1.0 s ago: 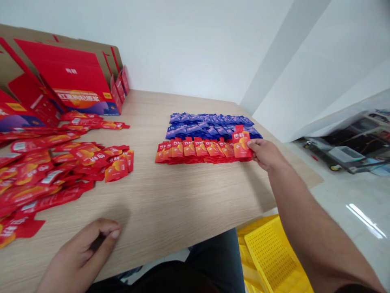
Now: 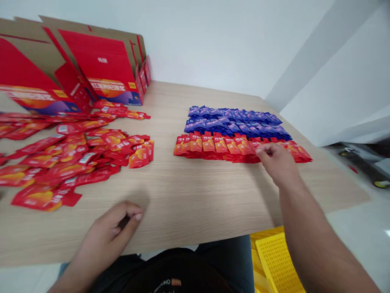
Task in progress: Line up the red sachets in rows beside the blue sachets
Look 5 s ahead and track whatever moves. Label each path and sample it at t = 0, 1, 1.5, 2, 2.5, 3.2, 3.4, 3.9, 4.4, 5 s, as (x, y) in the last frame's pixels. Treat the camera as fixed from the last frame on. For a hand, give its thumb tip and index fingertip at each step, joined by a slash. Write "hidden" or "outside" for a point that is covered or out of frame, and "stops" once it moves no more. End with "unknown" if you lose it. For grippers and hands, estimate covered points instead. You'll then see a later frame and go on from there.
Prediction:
red sachet: (139, 157) (133, 158) (189, 200) (263, 158) (258, 143) (256, 145) (257, 145) hidden hidden hidden
red sachet: (136, 140) (136, 140) (136, 140) (136, 140) (136, 140) (136, 140) (136, 140) (136, 140) (136, 140) (135, 127)
left hand: (143, 213)/(140, 216) (135, 165)/(132, 170) (180, 229)/(185, 232) (162, 221)/(164, 221) (162, 217)/(161, 218) (162, 217)/(161, 218) (162, 217)/(161, 218) (158, 216)/(162, 220) (159, 221)/(162, 223) (162, 223)/(163, 225)
right hand: (258, 150)/(257, 153) (236, 195)/(236, 194) (192, 197)/(196, 206) (268, 156)/(273, 164) (263, 143)/(265, 146) (263, 143)/(265, 141) (266, 142)/(266, 140) (213, 149)/(211, 144) (155, 129)/(157, 130) (152, 132)/(156, 132)

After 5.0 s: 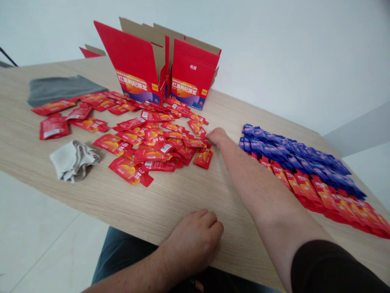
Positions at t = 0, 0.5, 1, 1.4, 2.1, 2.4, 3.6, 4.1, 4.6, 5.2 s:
red sachet: (197, 129) (194, 127) (195, 126) (199, 123) (257, 262) (256, 258) (333, 194) (342, 200) stops
red sachet: (204, 157) (204, 157) (204, 157) (204, 157) (204, 157) (204, 157) (204, 157) (204, 157) (204, 157) (214, 183)
left hand: (214, 235)/(216, 238) (215, 233)/(216, 237) (216, 235)/(216, 237) (214, 231)/(215, 236) (236, 253)/(238, 254) (252, 258)/(246, 270) (224, 232)/(213, 229) (225, 231)/(221, 241) (196, 211)/(196, 217) (196, 213)/(196, 220)
right hand: (205, 136)/(208, 137) (203, 134)/(206, 135) (198, 136)/(203, 134) (209, 125)/(208, 124) (270, 249)/(268, 239) (270, 268)/(265, 261) (342, 198)/(341, 202) (323, 224)/(317, 222) (210, 178)/(208, 163) (214, 196)/(215, 196)

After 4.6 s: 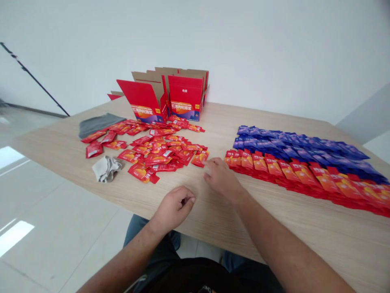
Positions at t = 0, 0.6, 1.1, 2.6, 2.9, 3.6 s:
red sachet: (200, 159) (210, 178) (242, 203) (367, 189) stops
right hand: (204, 173)/(202, 162) (209, 188)/(211, 190) (244, 203)/(245, 186) (374, 187)/(368, 188) outside/(381, 186) (203, 159)/(204, 154)

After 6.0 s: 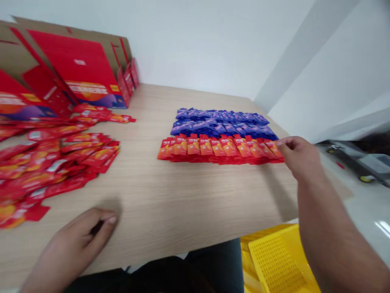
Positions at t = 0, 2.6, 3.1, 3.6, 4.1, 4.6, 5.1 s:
red sachet: (105, 160) (105, 160) (105, 160) (105, 160) (105, 160) (109, 163) (132, 170)
right hand: (277, 145)/(276, 146) (292, 144)/(299, 145) (296, 148)/(293, 149) (226, 178)/(227, 177) (116, 173)/(114, 159) (102, 175)/(106, 159) (127, 175)/(138, 160)

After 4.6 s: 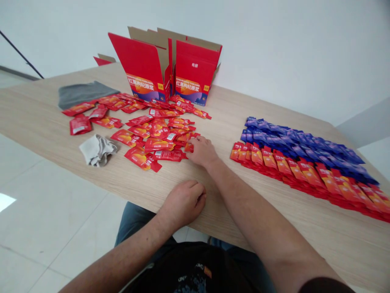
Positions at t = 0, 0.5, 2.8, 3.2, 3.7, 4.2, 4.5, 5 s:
red sachet: (191, 146) (205, 158) (368, 193) stops
red sachet: (169, 155) (169, 155) (169, 155) (169, 155) (169, 154) (218, 176) (235, 205) (257, 202)
left hand: (202, 195)/(204, 199) (202, 195)/(203, 199) (205, 193)/(200, 194) (202, 192)/(201, 198) (203, 196)/(203, 199) (196, 187)/(198, 176) (222, 199)/(220, 203) (240, 202)/(230, 207)
right hand: (186, 153)/(189, 142) (204, 161)/(211, 151) outside/(384, 195) (244, 185)/(239, 181) (189, 154)/(182, 154) (221, 158)/(219, 163) (240, 178)/(237, 183) (266, 198)/(263, 202)

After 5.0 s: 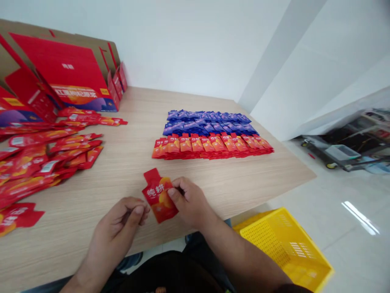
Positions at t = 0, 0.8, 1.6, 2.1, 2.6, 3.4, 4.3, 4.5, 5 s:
red sachet: (160, 197) (241, 141) (235, 145) (235, 145) (235, 145) (235, 145) hidden hidden hidden
red sachet: (13, 218) (13, 218) (13, 218) (5, 220) (45, 224) (145, 209) (228, 137) (225, 140) (226, 142)
left hand: (143, 206)/(141, 216) (140, 213)/(138, 218) (88, 229)/(95, 232) outside (26, 244)/(8, 230) (137, 223)/(126, 224) (115, 210)/(105, 210) stops
right hand: (171, 188)/(172, 192) (244, 137)/(243, 139) unknown

